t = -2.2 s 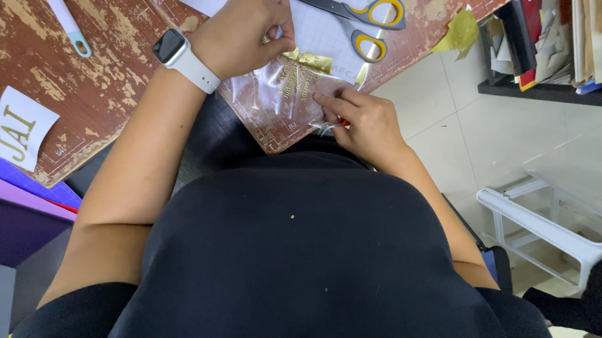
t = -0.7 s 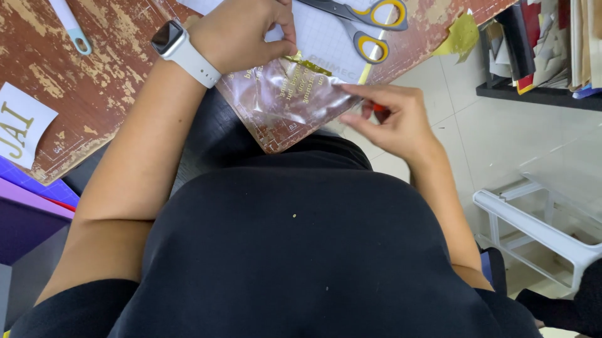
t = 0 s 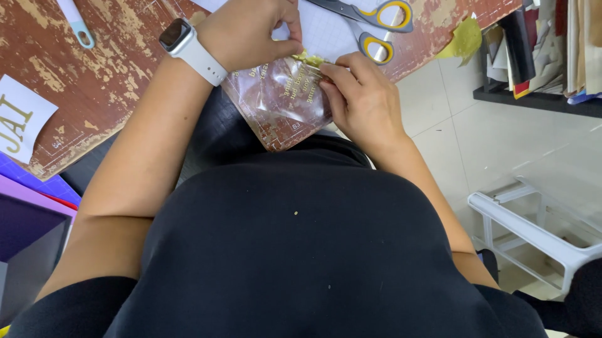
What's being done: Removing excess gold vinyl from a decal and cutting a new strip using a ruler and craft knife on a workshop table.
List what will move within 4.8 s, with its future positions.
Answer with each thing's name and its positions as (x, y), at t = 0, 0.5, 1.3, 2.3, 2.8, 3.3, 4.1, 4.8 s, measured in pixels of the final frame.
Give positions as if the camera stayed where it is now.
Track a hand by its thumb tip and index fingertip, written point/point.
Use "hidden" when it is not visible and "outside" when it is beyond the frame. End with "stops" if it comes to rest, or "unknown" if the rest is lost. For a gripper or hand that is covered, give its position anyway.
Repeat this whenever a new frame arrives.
red-handled curved tweezers: (320, 71) (316, 69) (317, 68) (311, 69) (312, 68) (368, 60) (349, 60) (350, 65)
clear decal sheet with gold lettering: (287, 91) (286, 91) (287, 90) (284, 90) (285, 90) (290, 88) (295, 91) (313, 97)
crumpled gold vinyl strip: (307, 59) (306, 59) (305, 58) (303, 55) (304, 56) (313, 59) (315, 56) (320, 59)
left hand: (297, 48)/(295, 42) (296, 47)/(295, 42) (298, 47)/(296, 41) (300, 44)/(297, 38) (303, 42)/(299, 40) (302, 41)/(296, 38) (311, 59)/(299, 41) (335, 82)/(305, 32)
right hand: (326, 78)/(325, 67) (321, 76)/(320, 65) (322, 75)/(320, 63) (318, 76)/(315, 62) (319, 76)/(316, 62) (347, 67)/(354, 50) (338, 60)/(348, 63) (342, 59)/(348, 60)

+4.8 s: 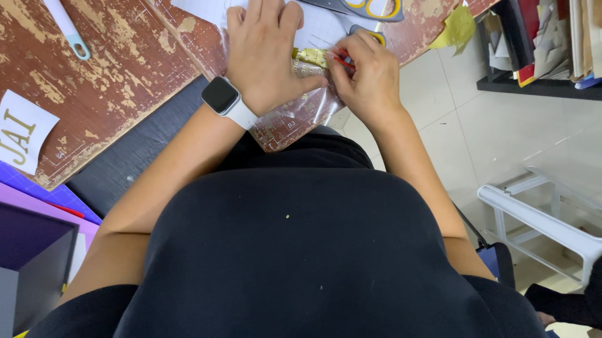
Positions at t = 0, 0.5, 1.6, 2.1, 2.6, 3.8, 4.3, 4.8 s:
red-handled curved tweezers: (340, 60) (342, 60) (345, 59) outside hidden hidden hidden hidden
clear decal sheet with gold lettering: (306, 94) (306, 98) (291, 87) (292, 85) (293, 84) (301, 94) stops
left hand: (327, 79)/(293, 30) (326, 79)/(293, 33) (311, 49)/(307, 50) (313, 43)/(313, 47) (317, 47)/(313, 45) (318, 70)/(320, 66) (314, 64)/(327, 57) (317, 72)/(323, 77)
right hand: (333, 54)/(338, 55) (334, 55)/(341, 57) (333, 54)/(342, 57) (369, 9)/(369, 14) (364, 7)/outside (383, 36)/(384, 17) unknown

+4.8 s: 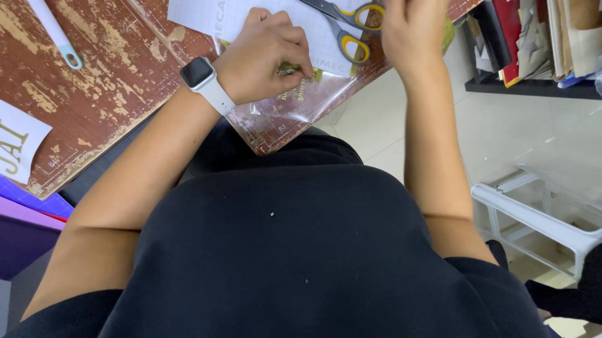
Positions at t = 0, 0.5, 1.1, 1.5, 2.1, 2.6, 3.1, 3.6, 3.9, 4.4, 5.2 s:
red-handled curved tweezers: hidden (366, 43) (336, 81) (335, 82) (333, 79) (334, 77) (334, 88) (331, 86) stops

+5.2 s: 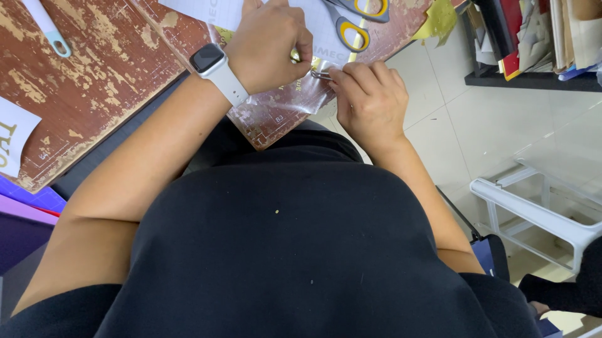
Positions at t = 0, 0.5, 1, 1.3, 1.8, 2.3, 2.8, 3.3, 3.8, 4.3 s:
red-handled curved tweezers: (326, 76) (327, 76) (327, 75) (327, 76) (356, 72) (346, 75) (341, 75) (340, 71) (344, 75) (349, 78)
left hand: (305, 59)/(302, 65) (306, 59)/(303, 65) (305, 59)/(303, 65) (306, 58)/(302, 65) (305, 67)/(308, 60) (308, 71)/(304, 77) (307, 71)/(305, 75) (311, 62)/(307, 69) (308, 63)/(309, 70) (308, 72)/(307, 76)
right hand: (333, 75)/(333, 69) (335, 74)/(334, 70) (335, 74)/(333, 71) (339, 73)/(334, 70) (348, 72)/(350, 61) (339, 69)/(340, 70) (336, 70)/(336, 69) (339, 70)/(336, 70) (336, 74)/(335, 70) (336, 74)/(336, 71)

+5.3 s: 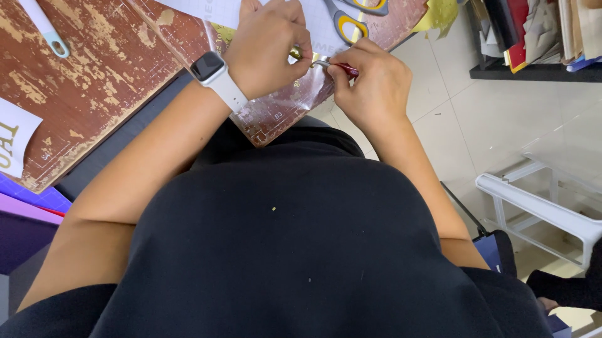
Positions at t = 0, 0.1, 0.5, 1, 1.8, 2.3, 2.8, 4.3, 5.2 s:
red-handled curved tweezers: (342, 68) (343, 68) (340, 69) (359, 61) (326, 63) (328, 54) (331, 41) (337, 41) (337, 43)
clear decal sheet with gold lettering: (291, 92) (290, 92) (289, 92) (292, 92) (290, 89) (291, 87) (291, 85) (285, 82) (276, 72)
crumpled gold vinyl strip: (297, 54) (297, 54) (296, 52) (299, 54) (291, 49) (294, 52) (295, 49) (298, 43) (300, 39)
left hand: (306, 57)/(305, 64) (307, 56)/(306, 61) (309, 57)/(306, 61) (306, 59)/(308, 61) (301, 62)/(306, 52) (299, 78)/(303, 32) (298, 80)/(299, 36) (298, 80)/(299, 35) (280, 48)/(282, 23)
right hand: (335, 68)/(333, 64) (335, 68)/(332, 63) (333, 69)/(333, 64) (345, 59)/(346, 55) (317, 66)/(322, 64) (319, 56)/(325, 56) (322, 42)/(329, 43) (317, 39)/(323, 44) (318, 37)/(323, 43)

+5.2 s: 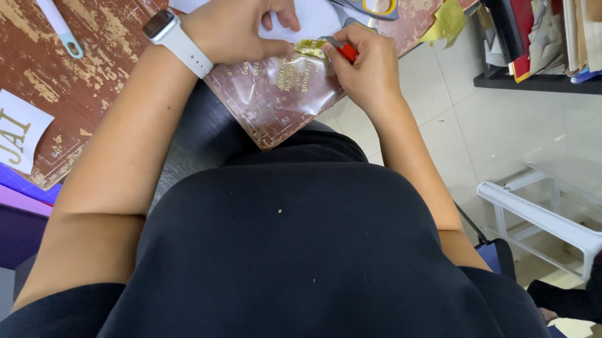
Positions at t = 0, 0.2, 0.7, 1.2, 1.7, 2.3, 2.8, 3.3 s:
grey and yellow scissors: (348, 6) (348, 6) (348, 6) (348, 6) (374, 22) (367, 62) (354, 62) (357, 64)
red-handled curved tweezers: (345, 51) (345, 51) (383, 33) (395, 5) outside stops
left hand: (290, 54)/(293, 31) (306, 50)/(305, 40) (312, 45)/(307, 38) (312, 42)/(308, 39) (317, 43)/(311, 38) (318, 39)/(313, 35) stops
right hand: (328, 45)/(332, 51) (327, 45)/(333, 51) (361, 38)/(375, 16) unknown

